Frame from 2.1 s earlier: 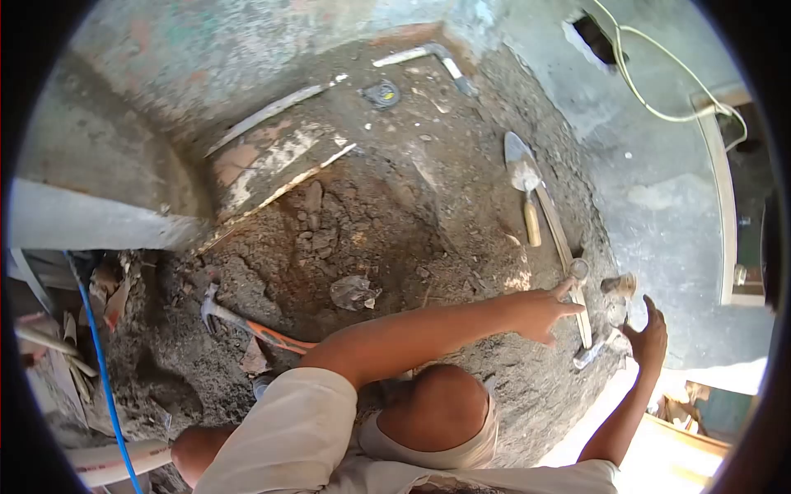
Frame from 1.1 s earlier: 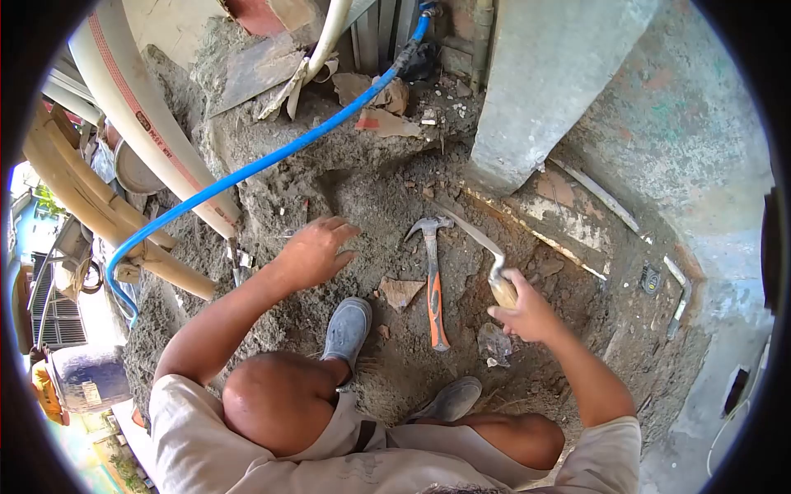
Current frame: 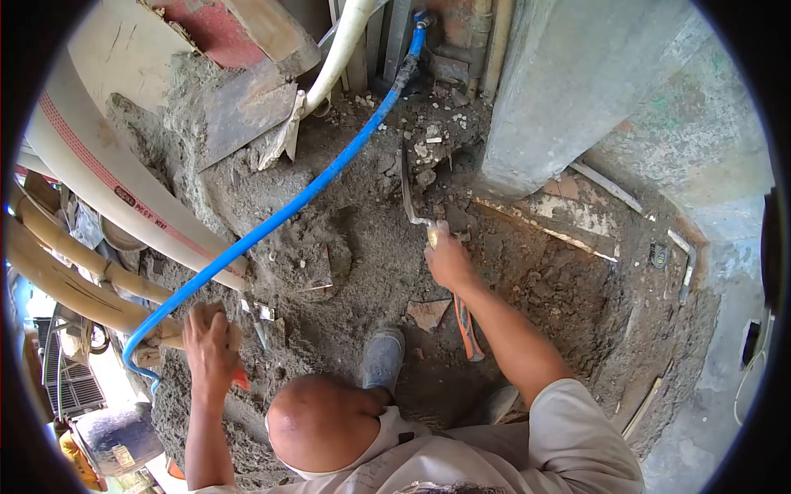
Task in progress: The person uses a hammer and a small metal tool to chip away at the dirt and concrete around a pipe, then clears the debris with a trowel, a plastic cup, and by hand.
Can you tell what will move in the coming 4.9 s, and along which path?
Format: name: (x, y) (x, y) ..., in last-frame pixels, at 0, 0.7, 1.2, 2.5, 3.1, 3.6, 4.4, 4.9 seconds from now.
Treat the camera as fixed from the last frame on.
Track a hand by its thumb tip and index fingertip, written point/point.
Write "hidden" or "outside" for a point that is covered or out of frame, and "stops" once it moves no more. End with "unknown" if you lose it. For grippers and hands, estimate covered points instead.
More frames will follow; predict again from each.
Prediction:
pointed trowel with wooden handle: (413, 207) (418, 172) (455, 221) (490, 245) (489, 177) (454, 203) (485, 232) (461, 209)
bunch of brown and red broken shards: (226, 343) (244, 315) (237, 313) stops
left hand: (232, 328)/(226, 323) (232, 303)/(220, 293) (357, 302)/(347, 278) (284, 315)/(280, 308) (143, 376)/(133, 379) (318, 304)/(307, 289) (349, 317)/(348, 301) (267, 329)/(264, 310)
right hand: (429, 249)/(445, 223) (417, 213)/(434, 197) (453, 260)/(473, 246) (501, 285)/(513, 260) (483, 227)/(492, 203) (448, 240)/(461, 213) (453, 254)/(479, 243) (439, 234)/(445, 220)

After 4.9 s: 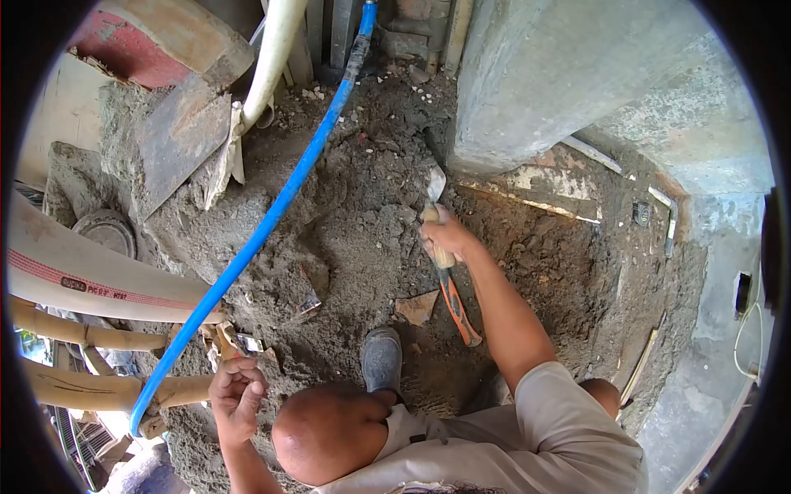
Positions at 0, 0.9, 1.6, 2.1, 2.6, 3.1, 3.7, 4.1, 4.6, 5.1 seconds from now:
pointed trowel with wooden handle: (435, 195) (433, 241) (370, 348) (474, 245) (441, 210) (437, 223) (332, 402) (412, 301) (540, 261) (499, 264)
claw hammer with orange handle: (450, 294) (450, 294) (450, 294) (450, 294) (450, 294) (455, 295) (488, 321) (507, 314) stops
small brown tile shard: hidden hidden hidden hidden hidden hidden hidden hidden (381, 170) (356, 345)
left hand: (263, 383)/(252, 361) outside outside (99, 377)/(69, 365) (265, 400)/(245, 389) (456, 312)/(461, 304) (501, 344)/(504, 333) (424, 413)/(422, 405) (410, 167)/(396, 167) (360, 364)/(343, 375)
right hand: (417, 228)/(421, 209) (454, 281)/(443, 265) (413, 387)/(400, 353) (463, 264)/(466, 270) (425, 222)/(430, 225) (423, 221)/(426, 222) (348, 430)/(346, 405) (443, 353)/(445, 323) (541, 314)/(547, 297) (499, 301)/(502, 288)

